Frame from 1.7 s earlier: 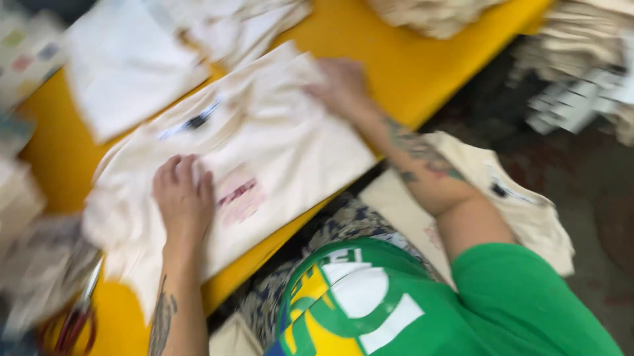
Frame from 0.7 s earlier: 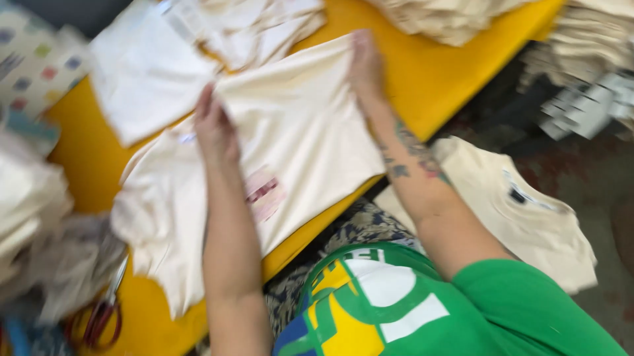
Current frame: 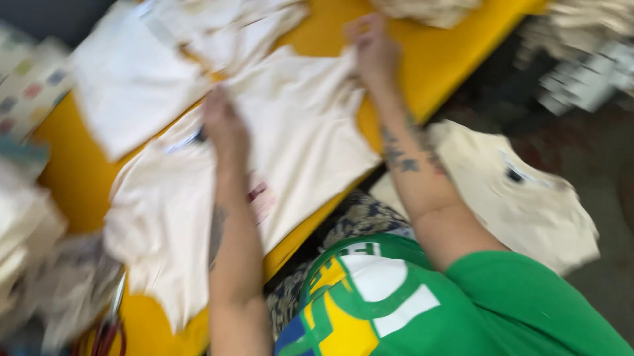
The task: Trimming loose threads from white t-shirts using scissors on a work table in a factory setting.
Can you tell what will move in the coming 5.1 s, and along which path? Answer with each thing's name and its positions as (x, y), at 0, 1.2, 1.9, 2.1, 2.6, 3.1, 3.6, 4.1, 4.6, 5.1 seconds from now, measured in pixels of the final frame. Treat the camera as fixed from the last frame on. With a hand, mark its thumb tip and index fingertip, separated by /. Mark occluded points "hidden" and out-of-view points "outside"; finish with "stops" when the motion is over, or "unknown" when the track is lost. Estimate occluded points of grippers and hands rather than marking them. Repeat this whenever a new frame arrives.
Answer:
cream FUBU t-shirt: (253, 173) (241, 177) (230, 188) (228, 188) (243, 182) (238, 185) (240, 186) (236, 182) (235, 181) (235, 190)
red-handled scissors: (109, 324) (109, 324) (109, 324) (109, 324) (109, 324) (120, 321) (213, 256) (266, 170) (256, 174) (111, 334)
left hand: (227, 101)/(225, 85) (252, 135)/(233, 122) (263, 147)/(268, 137) (263, 147)/(265, 141) (171, 230)/(164, 221) (129, 338)/(115, 344) (214, 269)/(210, 257) (255, 177)/(252, 162) (244, 189)/(237, 172) (120, 332)/(96, 338)
right hand: (354, 33)/(360, 28) (302, 149)/(306, 145) (331, 99)/(332, 105) (328, 102)/(326, 106) (307, 134)/(317, 107) (306, 144)/(312, 108) (313, 140)/(315, 109) (312, 136)/(310, 106) (315, 130)/(316, 99) (261, 187)/(252, 173)

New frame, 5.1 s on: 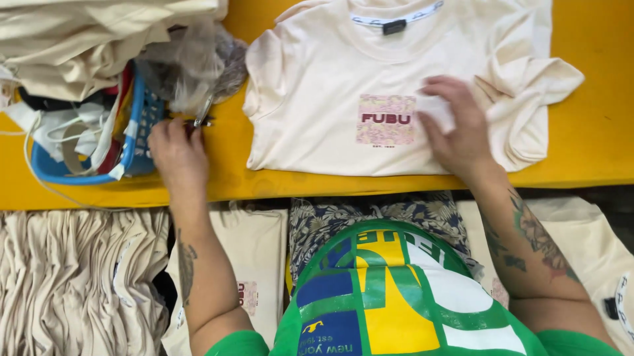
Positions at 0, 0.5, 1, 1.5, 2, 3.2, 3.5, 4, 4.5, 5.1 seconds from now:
cream FUBU t-shirt: (396, 94) (385, 99) (335, 109) (350, 108) (382, 100) (393, 91) (393, 95) (384, 93) stops
red-handled scissors: (194, 127) (191, 140) (191, 140) (191, 140) (191, 140) (191, 140) (196, 134) (238, 138) (248, 105) (248, 131)
left hand: (200, 131)/(186, 120) (266, 94)/(266, 87) (288, 85)/(288, 68) (306, 77)/(288, 63) (270, 112)/(263, 99) (275, 117)/(270, 118) (195, 136)/(184, 127) (243, 155)/(229, 137) (260, 111)/(239, 102) (249, 149)/(236, 126)
right hand: (421, 111)/(427, 92) (273, 100)/(273, 99) (298, 78)/(292, 75) (327, 60)/(319, 62) (300, 77)/(306, 57) (300, 75)/(306, 57) (294, 81)/(299, 58) (283, 99)/(282, 67) (280, 110)/(275, 78) (283, 100)/(282, 70)

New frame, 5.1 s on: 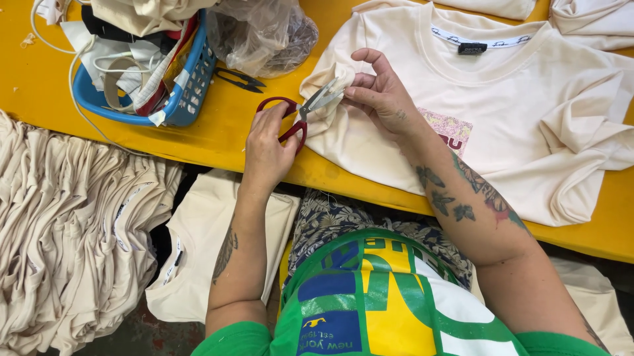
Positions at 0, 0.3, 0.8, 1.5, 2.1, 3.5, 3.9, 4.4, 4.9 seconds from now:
cream FUBU t-shirt: (458, 111) (457, 110) (457, 110) (462, 111) (446, 120) (460, 107) (460, 107) (464, 109) (469, 109)
red-handled scissors: (297, 113) (303, 114) (304, 117) (240, 108) stops
left hand: (293, 132)/(287, 104) (295, 132)/(291, 105) (297, 134)/(294, 111) (353, 77)/(355, 62) (492, 46)/(495, 41) (405, 46)/(411, 29) (413, 62)/(418, 52) (506, 50)/(528, 39) (510, 49)/(533, 35)
right hand: (346, 91)/(353, 59) (346, 92)/(353, 61) (344, 92)/(352, 61) (522, 15)/outside (558, 43)/(575, 18) unknown

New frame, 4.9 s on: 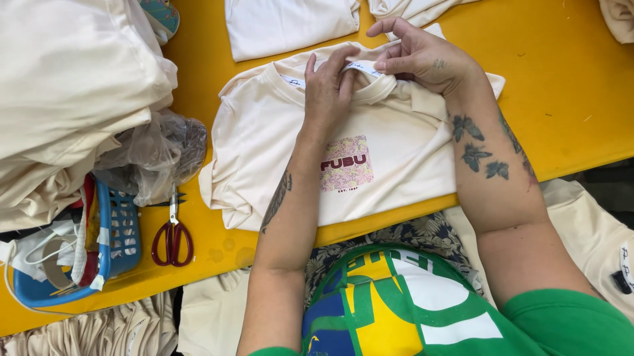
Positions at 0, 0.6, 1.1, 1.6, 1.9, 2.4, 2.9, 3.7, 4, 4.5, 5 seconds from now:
cream FUBU t-shirt: (345, 138) (344, 141) (339, 135) (338, 134) (338, 134) (340, 126) (353, 125) (347, 128) (346, 130) (345, 130) (349, 140)
left hand: (351, 72)/(358, 55) (347, 72)/(339, 50) (256, 77)/(258, 67) (252, 78)/(261, 77) (256, 93)/(258, 77) (260, 115)/(261, 97) (230, 98)/(221, 85) (204, 73)/(210, 76) (211, 95)/(210, 84) (215, 98)/(213, 91) (213, 128)/(214, 109)
right hand: (377, 66)/(371, 36) (379, 55)/(375, 28) (382, 44)/(389, 8) (379, 41)/(379, 8) (401, 46)/(389, 13) (401, 82)/(388, 54) (435, 40)/(454, 14) (456, 52)/(462, 24) (455, 56)/(449, 28) (442, 54)/(447, 29) (482, 49)/(486, 18)

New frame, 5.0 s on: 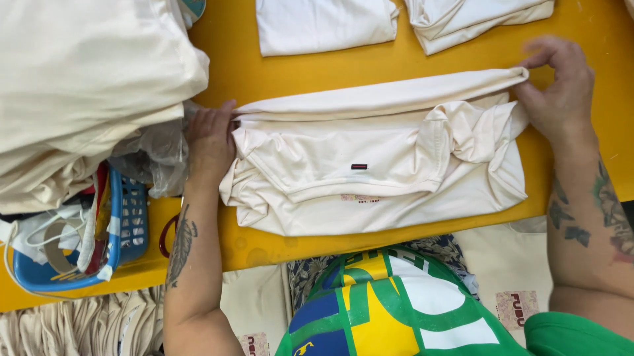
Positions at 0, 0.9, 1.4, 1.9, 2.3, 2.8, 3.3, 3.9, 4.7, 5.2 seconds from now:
cream FUBU t-shirt: (371, 153) (385, 150) (381, 144) (378, 138) (377, 133) (380, 139) (372, 137) (375, 134) (373, 134) (365, 138)
left hand: (230, 123)/(233, 104) (272, 146)/(269, 133) (259, 108)/(251, 79) (216, 93)/(211, 75) (229, 76)/(224, 84) (266, 77)/(266, 76) (250, 131)/(267, 112) (260, 149)/(273, 133) (292, 118)/(284, 93) (384, 156)/(389, 142)
right hand: (517, 76)/(528, 46) (514, 88)/(521, 82) (417, 125)/(421, 106) (513, 96)/(501, 73) (509, 43)/(519, 43) (472, 44)/(470, 50) (468, 92)/(460, 75) (478, 115)/(479, 96) (440, 64)/(441, 45) (553, 102)/(557, 111)

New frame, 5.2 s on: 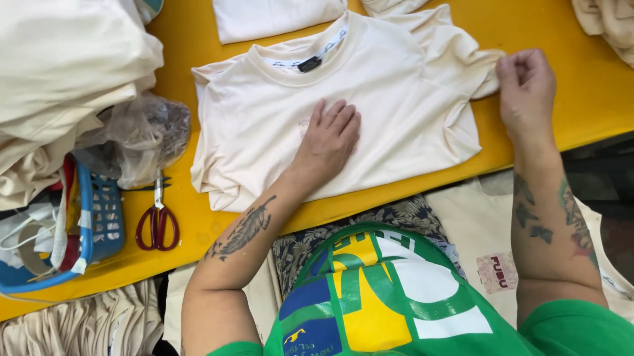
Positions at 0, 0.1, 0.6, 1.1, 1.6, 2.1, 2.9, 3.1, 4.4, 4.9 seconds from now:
small black thread snips: (149, 186) (149, 186) (149, 186) (149, 186) (149, 186) (149, 186) (140, 189) (139, 190) (374, 131) (373, 129)
left hand: (351, 129)/(354, 115) (370, 129)/(368, 123) (380, 108)/(379, 98) (364, 103)/(367, 99) (349, 105)/(352, 102) (327, 112)/(320, 97) (144, 201)/(142, 186) (135, 220)/(134, 202) (364, 139)/(371, 119) (366, 138)/(370, 113)
right hand: (502, 59)/(508, 68) (505, 57)/(506, 63) (428, 123)/(441, 121) (424, 130)/(432, 135) (420, 133)/(428, 138) (390, 131)/(398, 127) (391, 132)/(398, 128) (396, 137)/(398, 127) (397, 132)/(406, 132) (397, 130)/(406, 131)

